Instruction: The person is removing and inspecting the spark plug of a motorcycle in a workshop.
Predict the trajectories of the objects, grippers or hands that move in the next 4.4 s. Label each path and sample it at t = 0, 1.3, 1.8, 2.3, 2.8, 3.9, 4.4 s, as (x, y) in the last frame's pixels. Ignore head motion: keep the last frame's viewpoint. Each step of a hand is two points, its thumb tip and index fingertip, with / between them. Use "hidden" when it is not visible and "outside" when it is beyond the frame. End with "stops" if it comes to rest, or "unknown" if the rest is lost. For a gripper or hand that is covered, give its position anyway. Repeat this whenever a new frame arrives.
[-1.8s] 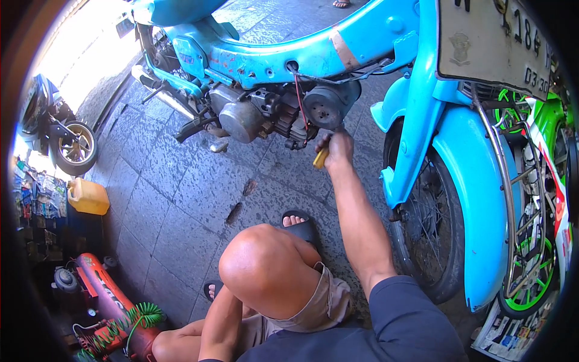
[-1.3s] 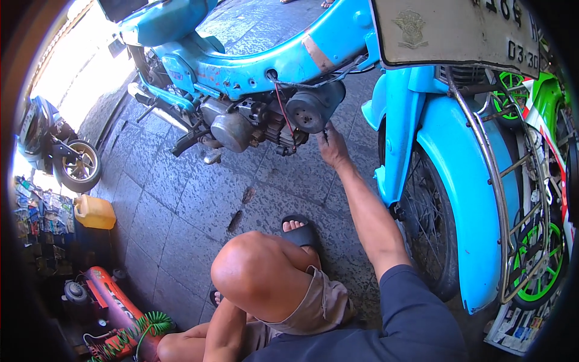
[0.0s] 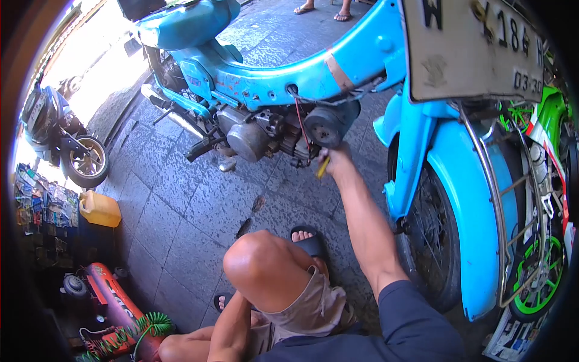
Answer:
right hand: (323, 142)/(320, 143) (327, 140)/(326, 147) (331, 148)/(331, 135) (326, 139)/(322, 143) (327, 144)/(329, 138) (327, 134)/(322, 138) (332, 142)/(329, 140)

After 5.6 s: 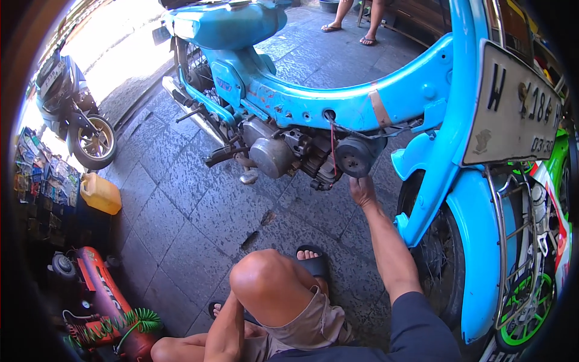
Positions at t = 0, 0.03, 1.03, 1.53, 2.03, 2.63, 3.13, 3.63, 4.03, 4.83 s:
left hand: (243, 256)/(241, 258) (243, 255)/(240, 258) (240, 259)/(241, 263) (238, 260)/(238, 264) (237, 257)/(238, 264) (236, 259)/(239, 266) (227, 254)/(230, 262) (158, 203)/(157, 204) (165, 208)/(161, 206) (148, 229)/(150, 231)
right hand: (349, 173)/(348, 165) (349, 173)/(349, 166) (352, 176)/(352, 166) (352, 162)/(348, 165) (353, 168)/(352, 162) (349, 166)/(345, 168) (354, 168)/(353, 165) (343, 163)/(337, 165) (345, 169)/(347, 165) (339, 166)/(341, 160)

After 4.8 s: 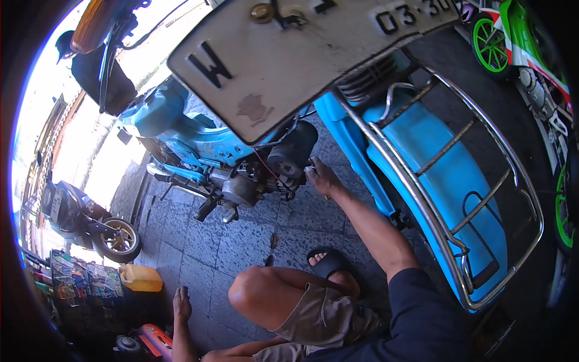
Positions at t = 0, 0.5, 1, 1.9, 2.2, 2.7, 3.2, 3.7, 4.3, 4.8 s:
left hand: (183, 285)/(187, 287) (188, 293)/(191, 295) (189, 284)/(193, 286) (192, 275)/(194, 276) stops

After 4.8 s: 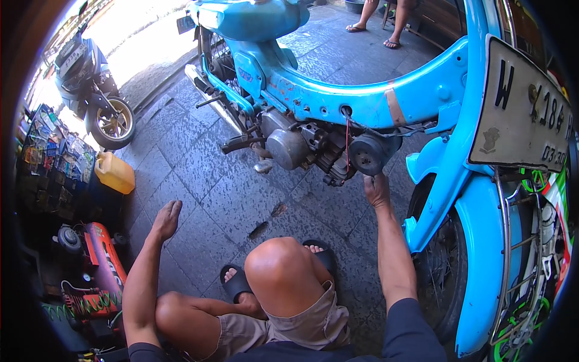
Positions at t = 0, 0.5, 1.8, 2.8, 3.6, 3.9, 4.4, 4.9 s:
yellow-handled screwdriver: (351, 198) (348, 198) hidden (323, 227) stops
left hand: (176, 203)/(175, 204) (174, 204)/(173, 205) (176, 203)/(175, 205) (175, 202)/(173, 205) (175, 203)/(177, 205) (176, 203)/(175, 205) (179, 205)/(177, 207) (188, 205)/(186, 206)

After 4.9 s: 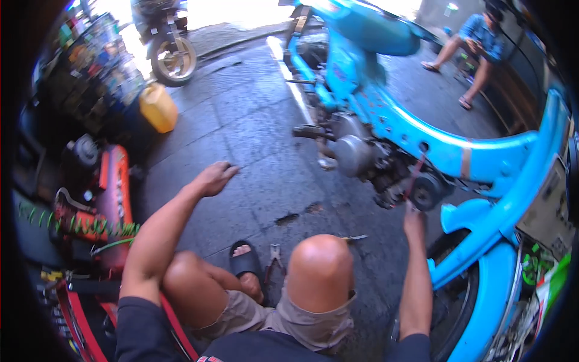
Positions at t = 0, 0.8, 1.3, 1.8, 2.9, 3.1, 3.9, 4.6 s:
yellow-handled screwdriver: (353, 238) (353, 238) (377, 240) hidden hidden hidden (397, 235) hidden
left hand: (242, 168)/(236, 168) (234, 170)/(229, 169) (228, 176)/(222, 174) (235, 173)/(229, 171) (232, 173)/(225, 171) (232, 173)/(226, 171) (236, 169)/(230, 167) (247, 164)/(243, 164)
right hand: (414, 205)/(419, 202) (383, 224)/(379, 236) (375, 233)/(378, 236) (408, 222)/(414, 216) (415, 209)/(420, 206) (415, 207)/(421, 202) (415, 203)/(412, 207) (417, 195)/(410, 194)

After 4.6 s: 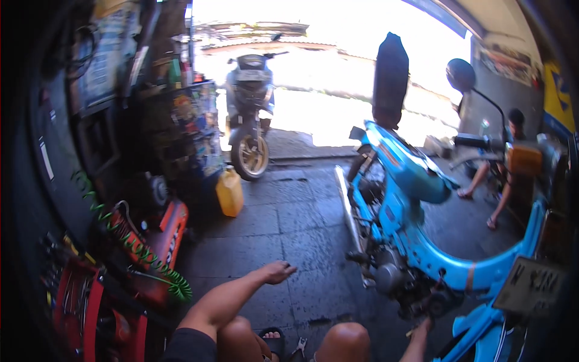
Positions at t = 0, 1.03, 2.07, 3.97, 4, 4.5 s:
yellow-handled screwdriver: hidden hidden (414, 329) (422, 347) (409, 352) hidden
left hand: (300, 270)/(294, 269) (306, 266)/(301, 268) (310, 277)/(302, 277) (318, 287)/(310, 284) (310, 285)/(301, 281) (309, 294)/(302, 287)
right hand: (429, 310)/(424, 310) (426, 257)/(422, 258) (432, 313)/(426, 315) (435, 336)/(432, 340) (417, 336)/(413, 340) (383, 330)/(390, 331)

